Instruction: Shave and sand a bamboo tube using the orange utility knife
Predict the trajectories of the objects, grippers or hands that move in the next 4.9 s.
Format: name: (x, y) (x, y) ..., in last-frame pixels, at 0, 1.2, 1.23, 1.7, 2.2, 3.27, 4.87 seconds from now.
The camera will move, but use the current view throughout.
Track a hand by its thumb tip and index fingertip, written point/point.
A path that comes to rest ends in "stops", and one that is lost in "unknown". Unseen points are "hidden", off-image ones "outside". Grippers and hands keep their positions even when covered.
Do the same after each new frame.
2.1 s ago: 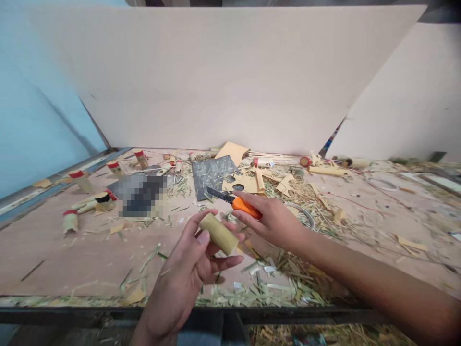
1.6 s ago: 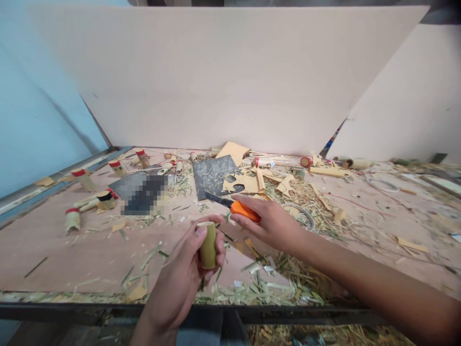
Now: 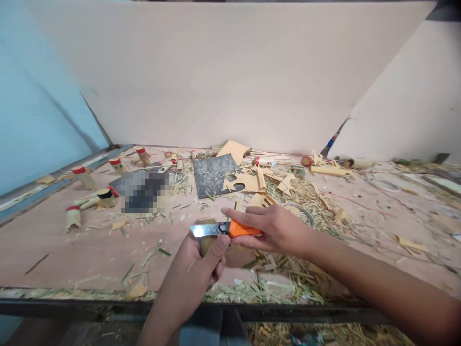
short green bamboo tube: (206, 240) (207, 239) (206, 237) (203, 228) (205, 234) (212, 237) hidden
orange utility knife: (237, 229) (239, 203) (245, 196) (235, 234) (249, 192) (241, 207) (248, 192)
left hand: (226, 231)/(222, 238) (229, 229)/(221, 241) (228, 228)/(220, 239) (230, 233)/(221, 222) (225, 227)/(221, 230) (228, 231)/(224, 235) unknown
right hand: (237, 243)/(222, 211) (236, 216)/(233, 187) (237, 212)/(236, 184) (235, 245)/(221, 214) (243, 196)/(246, 180) (236, 215)/(233, 191) (244, 199)/(242, 186)

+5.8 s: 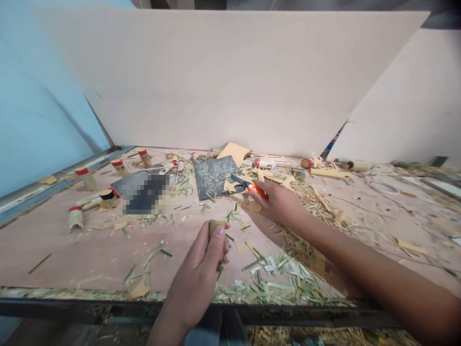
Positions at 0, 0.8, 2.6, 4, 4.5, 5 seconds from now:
short green bamboo tube: hidden (229, 236) (258, 190) (257, 193) (260, 182) (247, 199)
orange utility knife: (255, 188) (284, 193) stops
dark gray sandpaper sheet: (215, 178) (215, 178) (222, 178) (224, 153) (229, 214) (219, 226)
right hand: (251, 192)/(253, 188) (240, 229)/(224, 210) (251, 196)/(260, 194) (250, 199)/(258, 193) (256, 189)/(262, 176) (245, 207)/(246, 187)

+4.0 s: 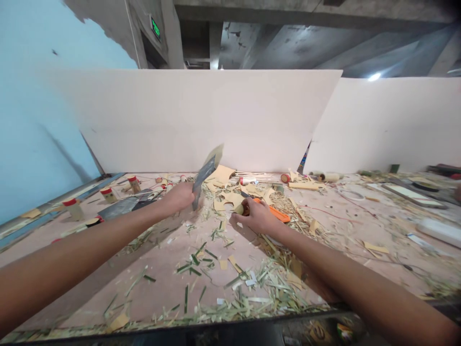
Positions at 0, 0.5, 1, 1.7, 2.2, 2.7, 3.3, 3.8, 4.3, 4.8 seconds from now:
short green bamboo tube: (240, 209) (241, 199) (229, 215) (206, 238) (195, 249) (209, 214) (204, 217) (206, 215) (199, 237) (194, 250)
dark gray sandpaper sheet: (206, 175) (204, 229) (201, 245) (210, 245) stops
left hand: (203, 192)/(199, 190) (197, 226)/(174, 249) (187, 252)/(186, 218) (185, 271)/(197, 220) (171, 276)/(197, 224) unknown
right hand: (234, 215)/(241, 209) (237, 205)/(242, 193) (228, 223)/(228, 204) (204, 254)/(201, 228) (194, 252)/(189, 235) (203, 235)/(198, 223) (199, 235)/(194, 223) (201, 234)/(195, 222) (201, 241)/(194, 231) (199, 239)/(190, 226)

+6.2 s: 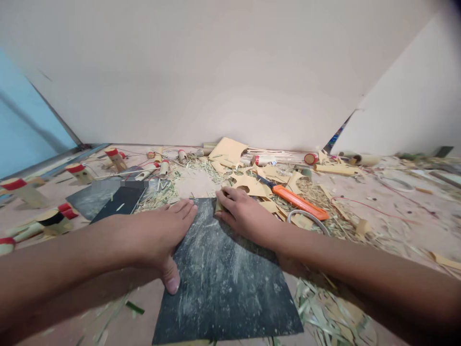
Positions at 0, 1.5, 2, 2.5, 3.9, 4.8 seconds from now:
short green bamboo tube: (219, 204) (222, 203) (220, 204) (222, 203) (226, 229) (217, 276)
dark gray sandpaper sheet: (225, 261) (225, 261) (225, 261) (225, 261) (219, 239) (218, 240)
right hand: (216, 217)/(212, 203) (218, 212)/(217, 196) (219, 213)/(219, 199) (217, 213)/(216, 198) (222, 251)/(214, 232) (227, 275)/(210, 251)

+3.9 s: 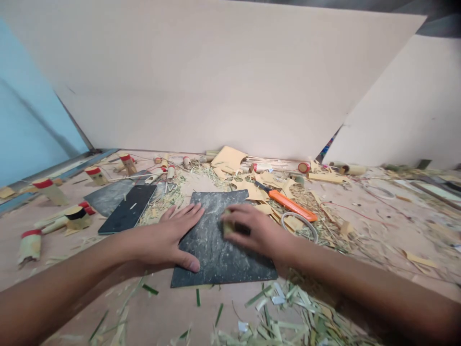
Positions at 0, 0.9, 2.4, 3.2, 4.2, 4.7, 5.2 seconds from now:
short green bamboo tube: (228, 226) (221, 264) (233, 225) (232, 230) (224, 234) (232, 212) (235, 209)
dark gray sandpaper sheet: (221, 235) (221, 235) (218, 233) (209, 221) (209, 219) (209, 219) hidden
left hand: (200, 270)/(203, 210) (199, 273)/(204, 210) (197, 267)/(198, 210) (195, 254)/(205, 213) (200, 254)/(207, 213) (199, 237)/(207, 215) unknown
right hand: (225, 244)/(217, 228) (228, 263)/(214, 243) (238, 240)/(229, 228) (230, 257)/(221, 231) (226, 238)/(219, 226) (231, 220)/(226, 210) (229, 224)/(225, 216)

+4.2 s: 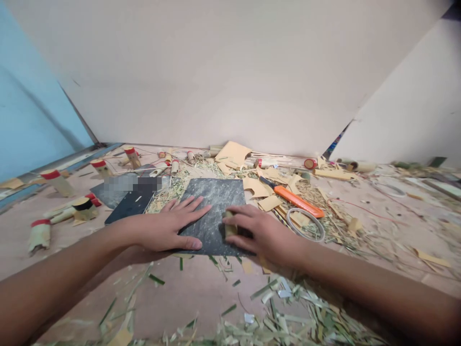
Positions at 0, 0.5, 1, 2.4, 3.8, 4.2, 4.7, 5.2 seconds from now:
short green bamboo tube: (230, 227) (238, 206) (241, 202) (235, 210) (238, 213) (226, 244) (229, 243) (226, 246)
left hand: (205, 246)/(212, 206) (205, 230)/(212, 208) unknown
right hand: (232, 231)/(224, 219) (237, 213)/(231, 204) (234, 218)/(230, 209) (232, 233)/(221, 222) (234, 236)/(226, 224) (234, 247)/(222, 231) (235, 249)/(218, 231) (232, 249)/(216, 235)

